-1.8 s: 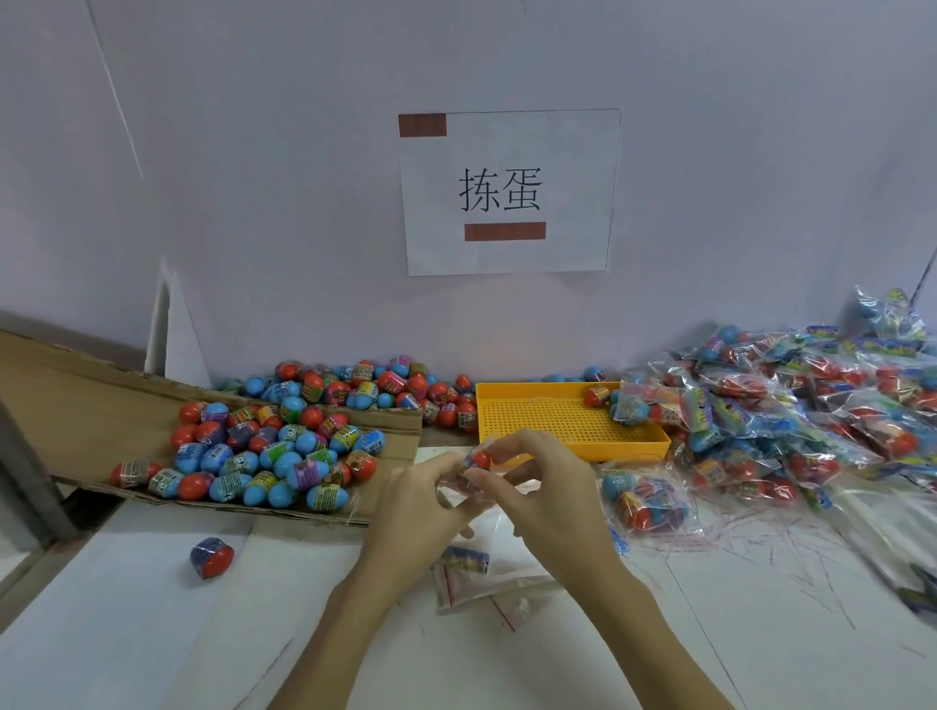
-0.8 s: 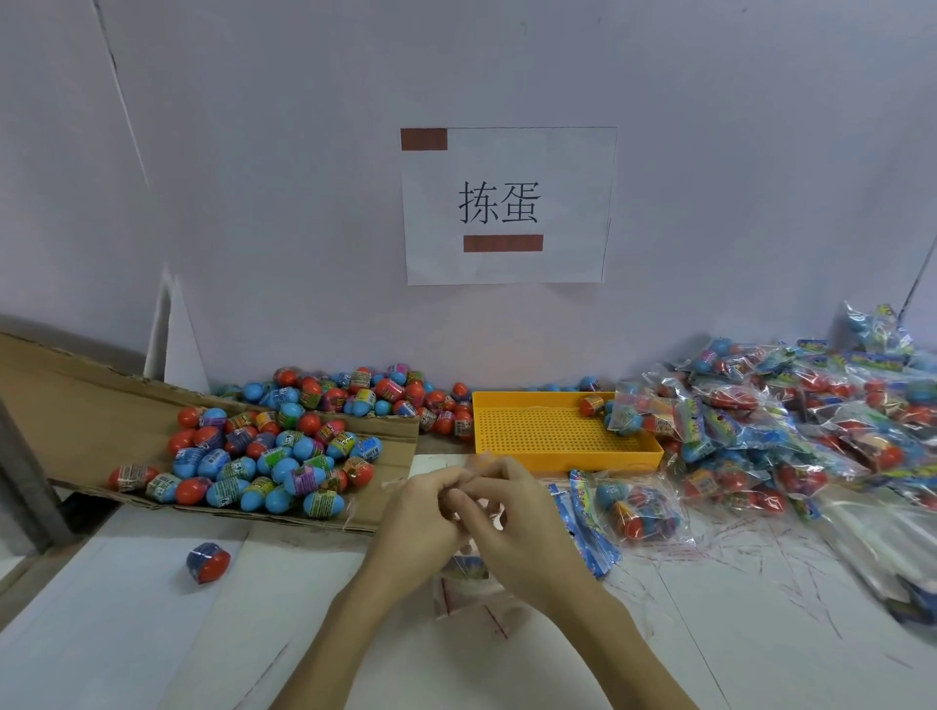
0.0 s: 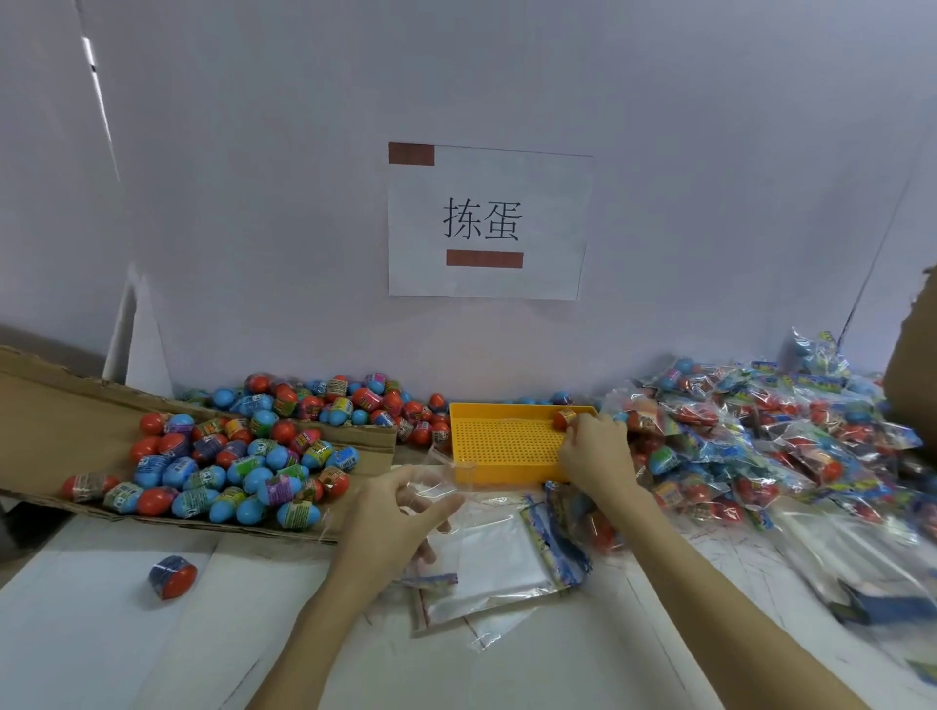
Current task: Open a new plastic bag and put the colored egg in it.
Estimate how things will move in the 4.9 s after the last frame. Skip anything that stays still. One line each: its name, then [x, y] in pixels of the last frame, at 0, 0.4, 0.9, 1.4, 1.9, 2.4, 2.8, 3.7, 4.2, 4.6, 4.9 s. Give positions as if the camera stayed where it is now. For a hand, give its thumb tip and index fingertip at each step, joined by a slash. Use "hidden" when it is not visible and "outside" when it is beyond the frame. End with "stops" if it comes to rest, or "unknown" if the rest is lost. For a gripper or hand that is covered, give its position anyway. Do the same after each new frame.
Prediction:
clear plastic bag with colorful header: [429, 524] [439, 519] [449, 524] [457, 523] [448, 523] [444, 524] [448, 527] [441, 551] [455, 536] [441, 493] [407, 456]
red egg with dark blue wrapper: [423, 542] [418, 557] [424, 528] [437, 529] [426, 519] [425, 514] [423, 512] [429, 517] [432, 520] [418, 507] [391, 485]
blue egg with blue wrapper: hidden hidden [501, 460] [478, 470] [480, 496] [469, 497] [445, 503] [450, 587] [467, 557] [441, 504] [416, 478]
left hand: [461, 492]/[442, 476] [471, 519]/[446, 466] [477, 524]/[463, 477] [483, 539]/[483, 474] [483, 524]/[473, 473] [481, 518]/[468, 471] [480, 510]/[469, 477] [463, 486]/[463, 488] [486, 524]/[482, 488] [469, 513]/[449, 481] [443, 481]/[415, 458]
right hand: [578, 433]/[575, 447] [570, 437]/[568, 429] [479, 467]/[487, 433] [472, 485]/[465, 442] [478, 503]/[472, 477] [476, 497]/[469, 479] [479, 504]/[454, 498] [446, 563]/[429, 554] [468, 513]/[453, 486] [519, 458]/[498, 449] [533, 418]/[530, 404]

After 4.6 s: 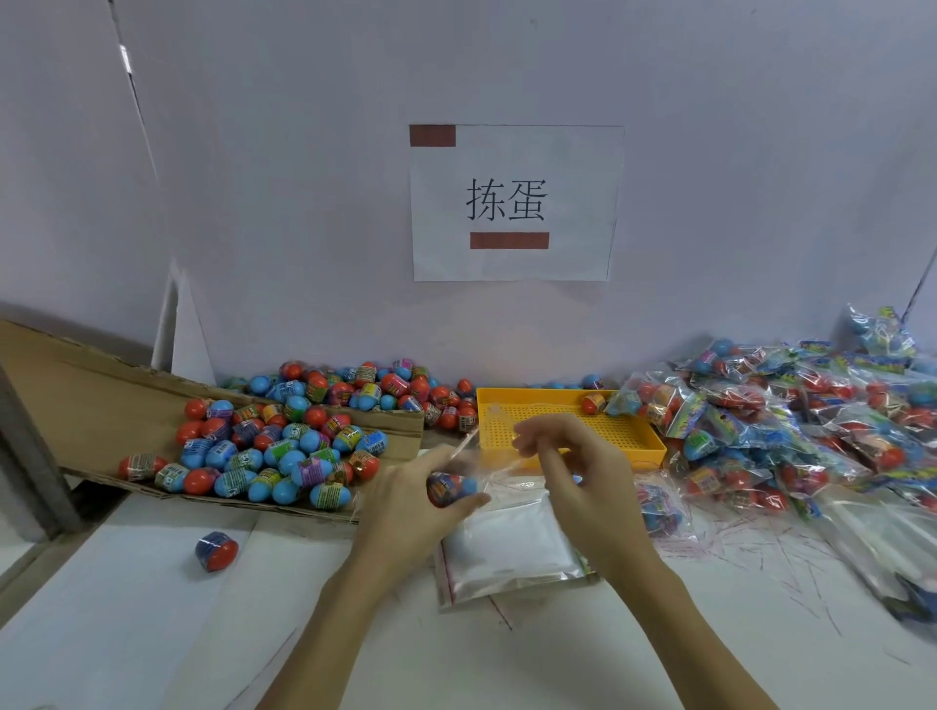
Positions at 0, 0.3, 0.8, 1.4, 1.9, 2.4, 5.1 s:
clear plastic bag with colorful header: [466, 476] [432, 439] [438, 448] [444, 453] [457, 462] [457, 462] hidden
red egg with dark blue wrapper: [444, 489] [416, 467] [427, 473] [431, 478] [441, 483] hidden hidden
blue egg with blue wrapper: [466, 486] [441, 461] [452, 470] [453, 474] [457, 479] [447, 475] hidden
red egg with yellow-patterned wrapper: [591, 404] [584, 406] [574, 407] [566, 388] [491, 430] [505, 426] hidden
left hand: [494, 495]/[474, 464] [467, 464]/[440, 441] [478, 465]/[443, 437] [482, 476]/[450, 446] [491, 484]/[459, 439] [489, 478]/[459, 430] unknown
right hand: [544, 442]/[522, 432] [561, 401]/[557, 388] [580, 401]/[579, 396] [555, 394]/[556, 370] [488, 449]/[492, 408] [500, 439]/[519, 414] [465, 454]/[461, 418]

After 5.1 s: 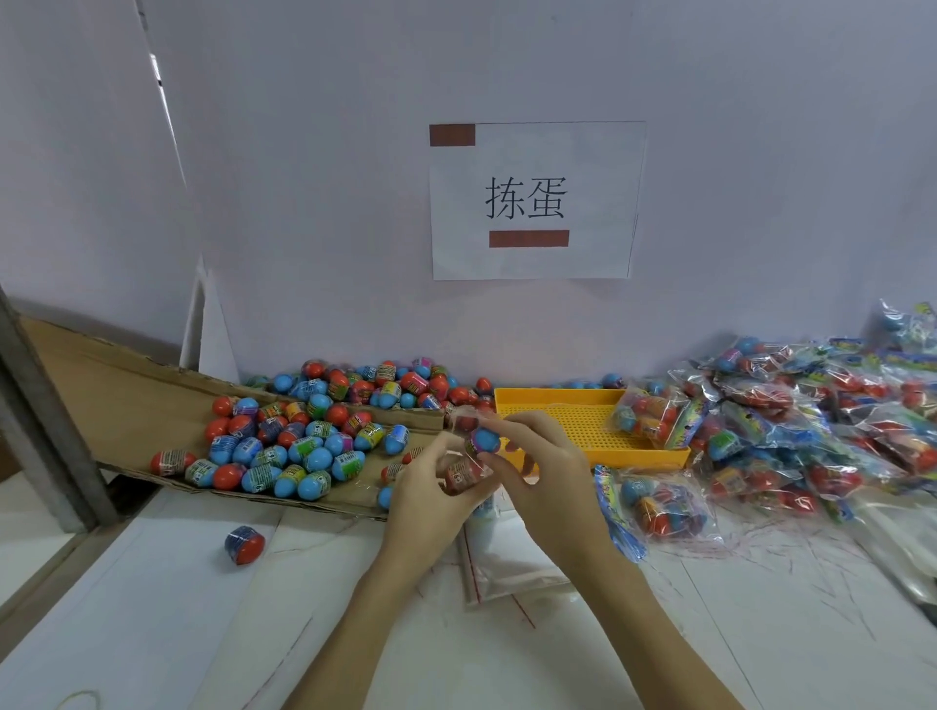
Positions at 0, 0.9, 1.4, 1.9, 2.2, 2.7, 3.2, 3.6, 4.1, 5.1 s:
clear plastic bag with colorful header: hidden [481, 477] [486, 491] [476, 489] [473, 480] [449, 490] [475, 500] [480, 501] [495, 505] [513, 546]
red egg with dark blue wrapper: hidden hidden hidden [469, 523] [461, 510] [436, 515] [461, 521] [470, 525] [482, 529] [501, 575]
blue egg with blue wrapper: hidden [494, 506] [501, 524] [502, 515] [493, 497] [466, 497] [493, 518] [504, 520] [516, 526] [535, 576]
red egg with yellow-patterned wrapper: hidden [468, 482] [471, 483] [460, 472] [446, 476] [424, 484] [457, 478] [466, 487] [476, 490] [499, 531]
blue egg with purple wrapper: [482, 438] [487, 460] [487, 463] [488, 466] [473, 459] [441, 463] [485, 475] [493, 482] [507, 487] [527, 533]
right hand: [488, 452]/[483, 416] [501, 455]/[486, 440] [486, 455]/[478, 448] [545, 413]/[542, 400] [494, 449]/[494, 458] [479, 480]/[486, 494] [502, 450]/[501, 461] [518, 449]/[513, 457] [537, 430]/[529, 442] [497, 461]/[491, 452]

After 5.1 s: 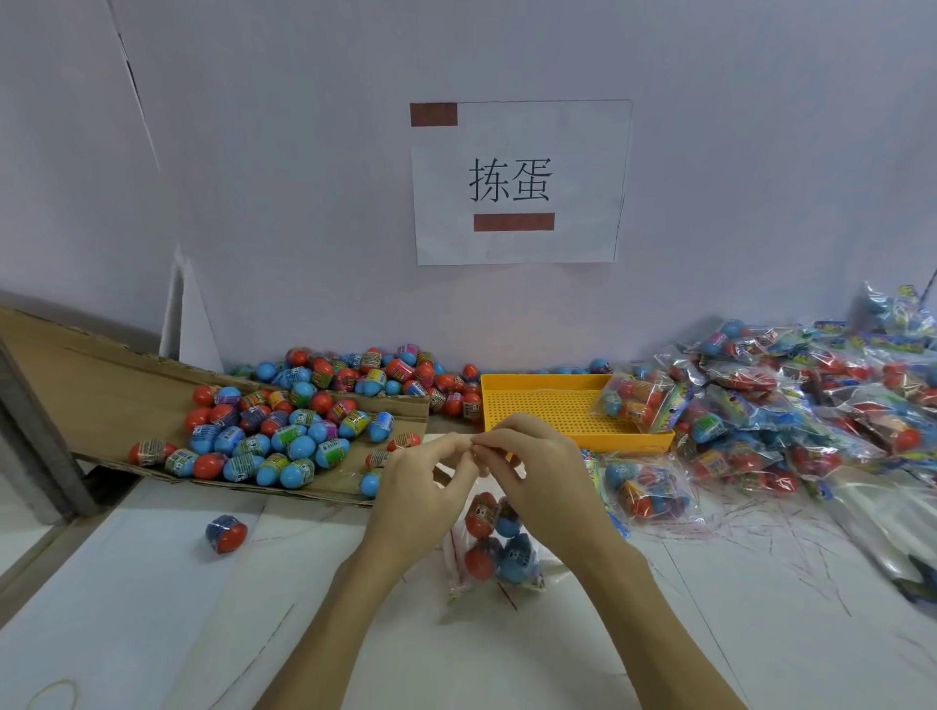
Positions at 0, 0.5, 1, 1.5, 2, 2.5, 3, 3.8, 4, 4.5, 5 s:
clear plastic bag with colorful header: [495, 530] [491, 534] [416, 478] [432, 495] [438, 497] [437, 500] [437, 500] [453, 497] [456, 493] [480, 494] [485, 495]
red egg with dark blue wrapper: [483, 559] [476, 564] [401, 500] [417, 510] [422, 512] [421, 513] [420, 514] [438, 513] [443, 511] [465, 511] [473, 508]
blue egg with blue wrapper: [517, 559] [510, 569] [434, 493] [447, 513] [451, 518] [452, 518] [451, 519] [472, 509] [476, 504] [497, 506] [504, 504]
red egg with yellow-patterned wrapper: [482, 515] [479, 519] [398, 463] [420, 474] [426, 475] [425, 476] [424, 476] [437, 476] [440, 474] [459, 475] [466, 472]
blue egg with purple wrapper: [509, 517] [510, 523] [425, 457] [448, 473] [454, 477] [455, 478] [452, 479] [467, 472] [468, 468] [488, 469] [492, 470]
left hand: [469, 449]/[487, 449] [466, 455]/[484, 465] [367, 421]/[392, 424] [398, 418]/[423, 428] [408, 418]/[432, 429] [408, 420]/[430, 433] [407, 420]/[429, 435] [411, 425]/[433, 437] [415, 423]/[435, 429] [441, 439]/[456, 435] [439, 442]/[438, 422]
right hand: [479, 446]/[473, 437] [499, 440]/[498, 443] [534, 445]/[535, 442] [521, 428]/[519, 472] [532, 457]/[513, 450] [527, 423]/[519, 471] [536, 455]/[519, 469] [507, 460]/[494, 452] [510, 426]/[490, 429] [504, 435]/[501, 434] [518, 432]/[513, 432]

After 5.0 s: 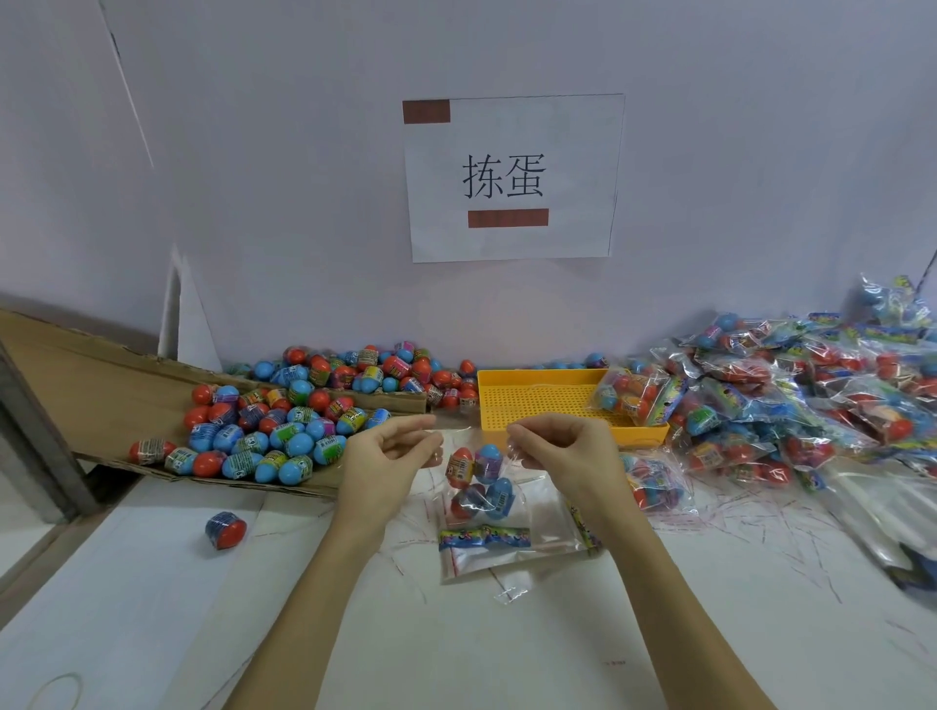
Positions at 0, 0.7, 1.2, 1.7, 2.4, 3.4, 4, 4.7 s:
clear plastic bag with colorful header: [480, 489] [478, 490] [481, 489] [489, 481] [470, 479] [470, 475] [483, 443] [466, 483]
red egg with dark blue wrapper: [468, 502] [465, 503] [468, 502] [480, 494] [465, 498] [492, 487] [483, 458] [451, 496]
blue egg with blue wrapper: [499, 498] [498, 499] [499, 499] [509, 484] [488, 473] [483, 456] [495, 436] [484, 495]
red egg with yellow-patterned wrapper: [461, 467] [458, 468] [462, 468] [468, 464] [440, 482] [459, 502] [454, 443] [444, 457]
blue egg with purple wrapper: [488, 464] [486, 463] [488, 462] [493, 453] [460, 457] [451, 471] [468, 427] [475, 459]
left hand: [435, 438]/[434, 418] [435, 439]/[439, 423] [425, 449]/[439, 437] [447, 444]/[446, 434] [452, 433]/[453, 425] [438, 418]/[442, 441] [437, 417]/[441, 415] [447, 418]/[448, 426]
right hand: [512, 427]/[508, 427] [519, 434]/[508, 422] [527, 439]/[509, 434] [507, 430]/[505, 420] [495, 418]/[526, 369] [507, 414]/[494, 436] [523, 419]/[507, 432] [489, 415]/[484, 414]

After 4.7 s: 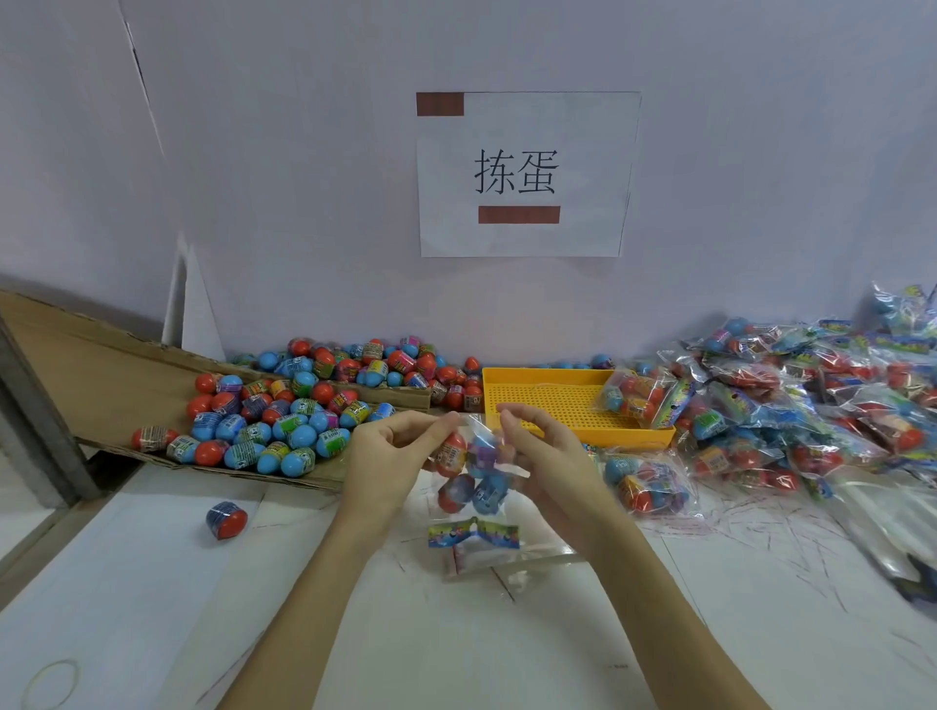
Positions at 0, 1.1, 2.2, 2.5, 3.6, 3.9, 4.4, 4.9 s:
clear plastic bag with colorful header: [471, 480] [458, 455] [464, 413] [474, 404] [497, 430] [488, 463] [466, 419] [453, 445]
red egg with dark blue wrapper: [455, 493] [474, 478] hidden hidden [484, 430] [473, 460] [459, 431] [442, 462]
blue egg with blue wrapper: [489, 493] [439, 471] [482, 421] [493, 408] [507, 440] [506, 459] [474, 409] [451, 430]
red egg with yellow-patterned wrapper: [449, 454] [483, 446] hidden hidden [460, 453] [470, 498] [485, 457] [480, 467]
blue egg with purple wrapper: [480, 457] [456, 453] [476, 443] [482, 440] [483, 471] [502, 502] [492, 470] [483, 439]
left hand: [454, 414]/[455, 423] [431, 404]/[439, 415] [451, 398]/[459, 406] [463, 418]/[450, 396] [435, 431]/[454, 417] [460, 421]/[464, 428] [427, 410]/[438, 408] [422, 398]/[425, 416]
right hand: [496, 413]/[491, 412] [497, 418]/[481, 460] [489, 418]/[460, 394] [525, 392]/[540, 367] [515, 404]/[506, 420] [506, 408]/[494, 434] [498, 420]/[487, 429] [495, 408]/[461, 430]

